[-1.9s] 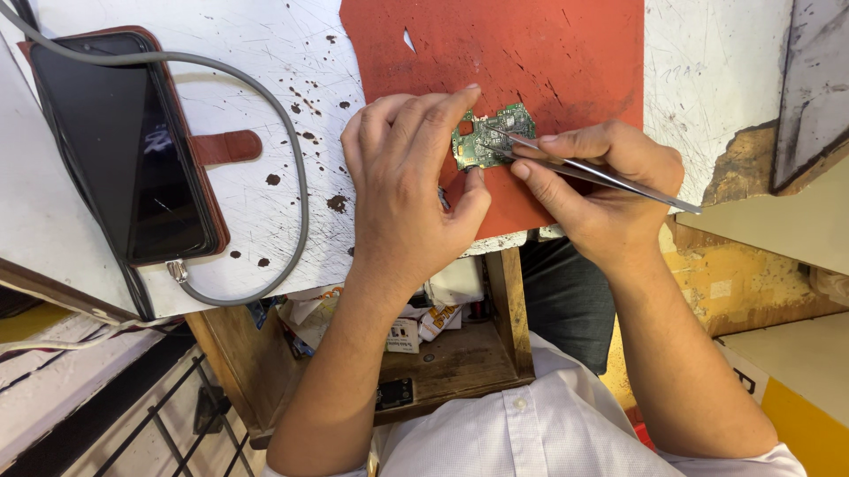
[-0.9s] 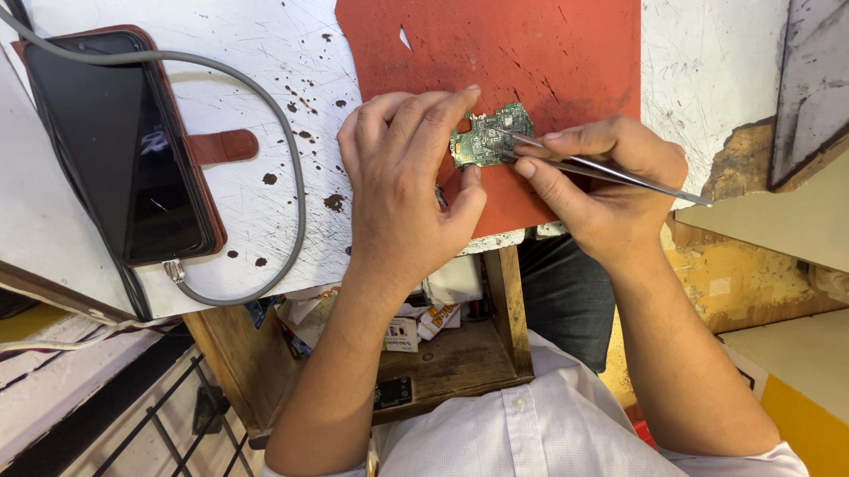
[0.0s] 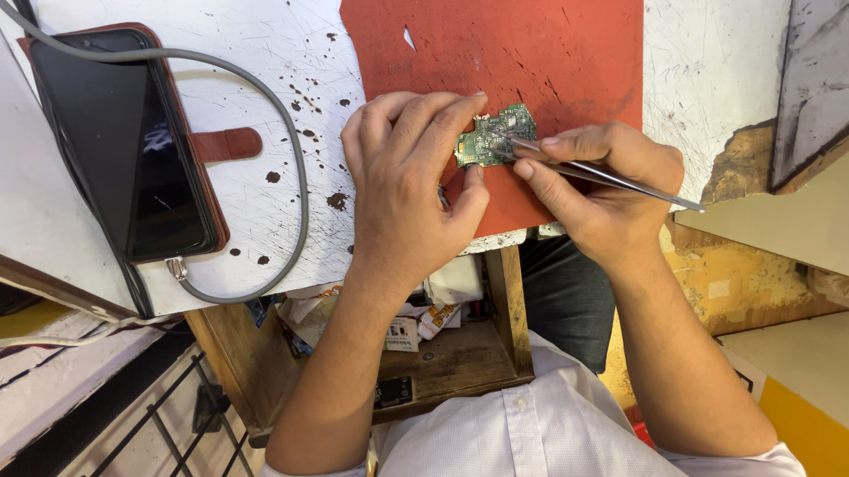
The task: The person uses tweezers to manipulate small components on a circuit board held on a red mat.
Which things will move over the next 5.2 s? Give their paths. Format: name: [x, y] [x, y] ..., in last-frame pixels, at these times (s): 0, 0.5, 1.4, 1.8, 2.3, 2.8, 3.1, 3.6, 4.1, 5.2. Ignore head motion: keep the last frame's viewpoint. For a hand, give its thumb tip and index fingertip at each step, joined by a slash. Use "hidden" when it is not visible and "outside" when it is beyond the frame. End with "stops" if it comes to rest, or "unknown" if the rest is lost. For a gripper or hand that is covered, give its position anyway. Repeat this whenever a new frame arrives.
right hand: [520, 164]/[557, 161] [528, 164]/[558, 158] [522, 163]/[555, 157] [519, 165]/[552, 159] [521, 163]/[555, 157] [525, 164]/[557, 164] [520, 165]/[552, 161] [528, 163]/[561, 163] stops

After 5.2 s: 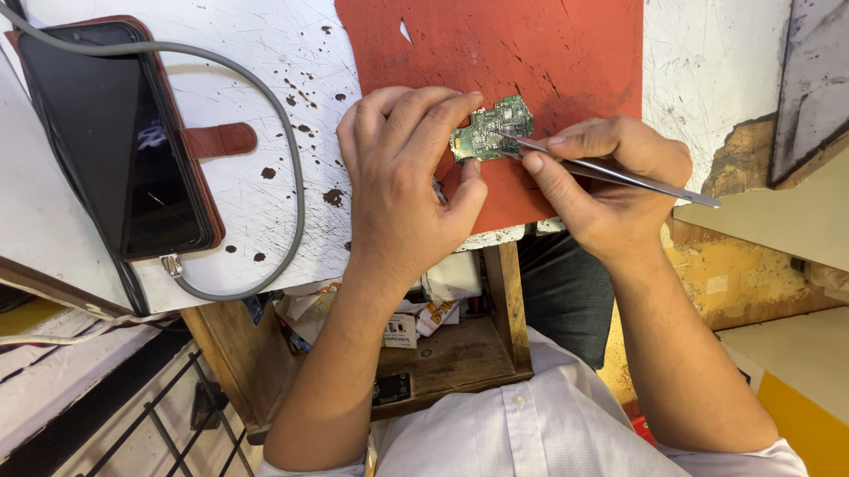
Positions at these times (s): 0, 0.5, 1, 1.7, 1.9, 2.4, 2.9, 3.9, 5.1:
metal tweezers: [609, 171] [611, 170] [609, 172] [612, 171] [609, 173] [597, 185] [593, 190] stops

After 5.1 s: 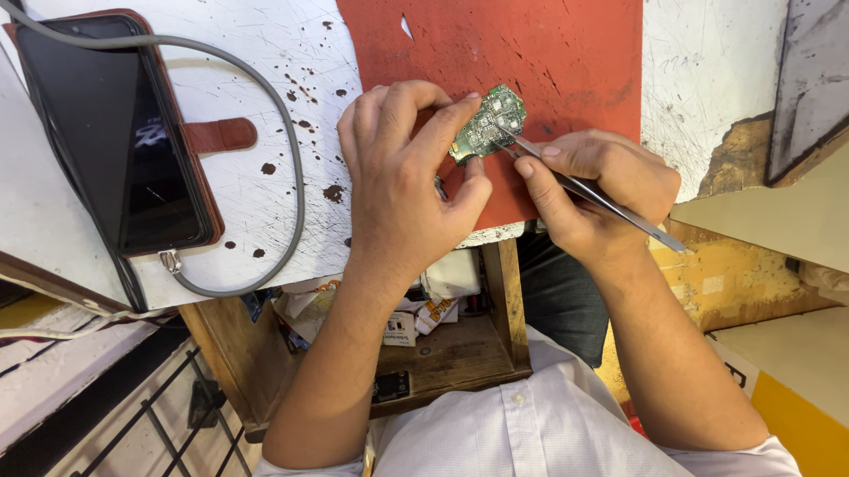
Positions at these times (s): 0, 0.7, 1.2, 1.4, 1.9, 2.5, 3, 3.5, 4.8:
metal tweezers: [590, 191] [592, 193] [589, 189] [600, 184] [645, 138] [624, 133] [614, 138] [613, 139] [605, 141]
right hand: [523, 159]/[558, 165] [521, 160]/[559, 166] [522, 157]/[558, 163] [529, 157]/[562, 160] [571, 135]/[607, 132] [550, 127]/[572, 121] [543, 133]/[565, 128] [541, 134]/[567, 132] [535, 137]/[557, 127]

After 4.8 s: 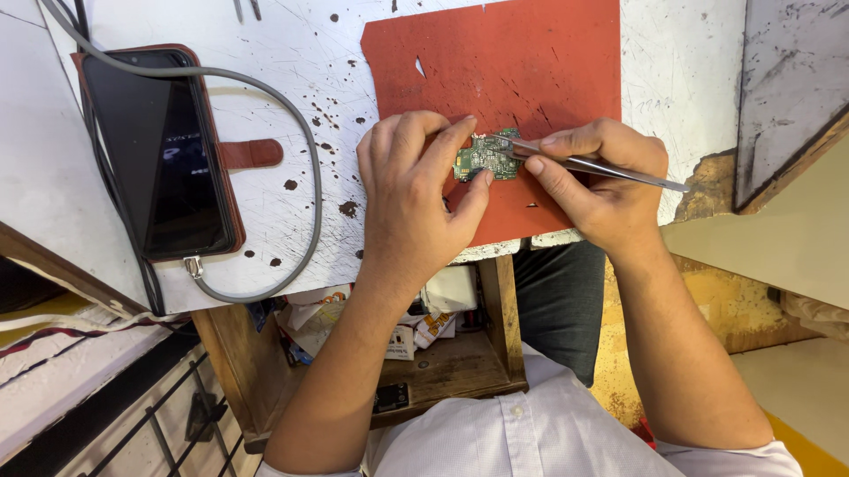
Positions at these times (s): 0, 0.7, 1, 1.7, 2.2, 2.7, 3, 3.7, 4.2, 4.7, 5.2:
metal tweezers: [594, 166] [595, 166] [595, 167] [598, 168] [596, 168] [597, 169] [603, 168] [603, 169] [604, 167] [612, 159] [594, 192]
left hand: [486, 177]/[469, 123] [488, 177]/[471, 123] [486, 177]/[472, 123] [486, 179]/[472, 124] [486, 179]/[472, 124] [487, 178]/[470, 124] [486, 179]/[471, 125] [487, 178]/[470, 127] [487, 178]/[471, 127] [487, 183]/[471, 127] [498, 186]/[471, 146]
right hand: [533, 161]/[552, 153] [534, 161]/[554, 150] [534, 160]/[554, 152] [535, 160]/[554, 151] [534, 162]/[554, 156] [537, 161]/[556, 162] [538, 158]/[558, 160] [540, 157]/[559, 159] [537, 157]/[558, 156] [557, 152]/[582, 140] [533, 166]/[557, 167]

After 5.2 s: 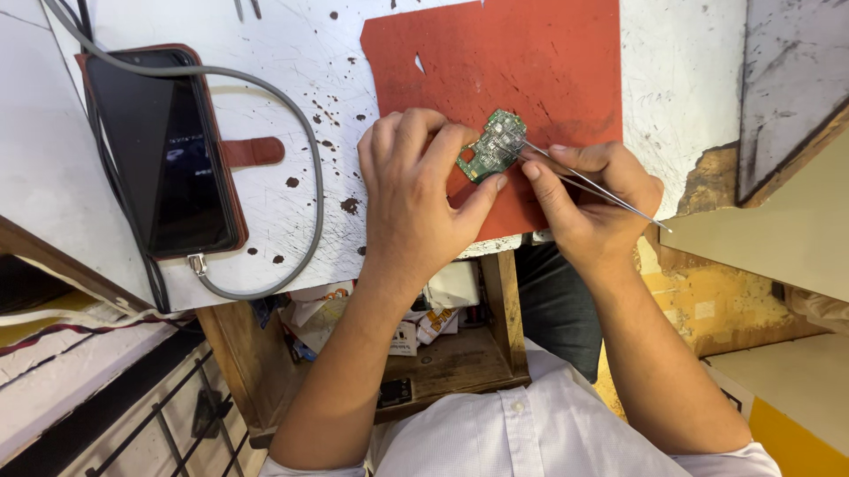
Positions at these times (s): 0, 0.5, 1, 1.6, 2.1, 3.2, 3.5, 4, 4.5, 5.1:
metal tweezers: [593, 187] [580, 193] [581, 192] [582, 193] [584, 194] [587, 189] [612, 166] [613, 156] [604, 160] [601, 161]
left hand: [497, 182]/[471, 142] [498, 181]/[473, 141] [498, 180]/[473, 142] [497, 180]/[470, 142] [497, 180]/[473, 142] [499, 179]/[474, 142] [486, 180]/[472, 138] [487, 183]/[474, 130] [468, 188]/[481, 135] [470, 187]/[481, 135]
right hand: [532, 162]/[557, 163] [525, 169]/[550, 168] [524, 171]/[548, 168] [527, 171]/[550, 168] [527, 168]/[551, 169] [533, 167]/[555, 166] [566, 152]/[587, 156] [557, 145]/[580, 149] [544, 153]/[569, 149] [539, 153]/[564, 151]

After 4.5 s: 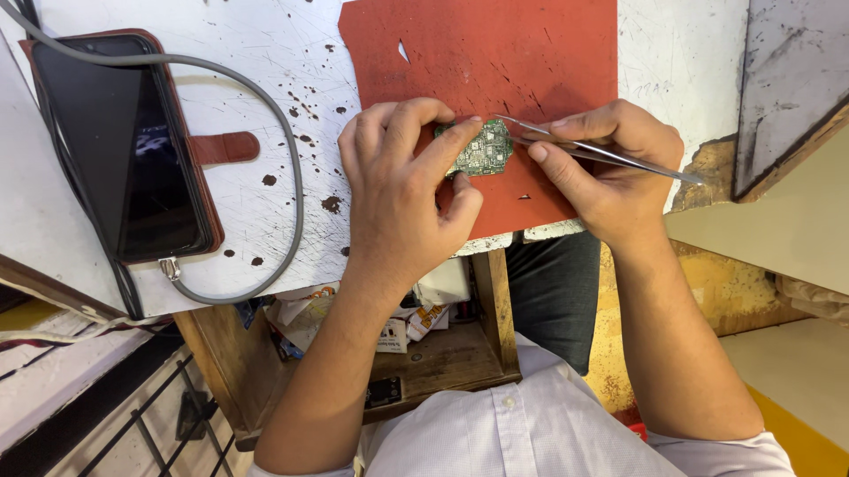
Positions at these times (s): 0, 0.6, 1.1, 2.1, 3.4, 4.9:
small green circuit board: [475, 147] [475, 148] [476, 148] [476, 148] [475, 149] [480, 168]
metal tweezers: [602, 154] [599, 155] [599, 156] [595, 160] [600, 158] [588, 168]
left hand: [459, 184]/[473, 128] [461, 183]/[472, 128] [461, 183]/[472, 128] [458, 184]/[472, 128] [457, 182]/[472, 128] [464, 203]/[475, 142]
right hand: [539, 147]/[566, 142] [534, 146]/[560, 144] [533, 147]/[559, 145] [530, 147]/[557, 148] [537, 145]/[558, 146] [537, 164]/[550, 159]

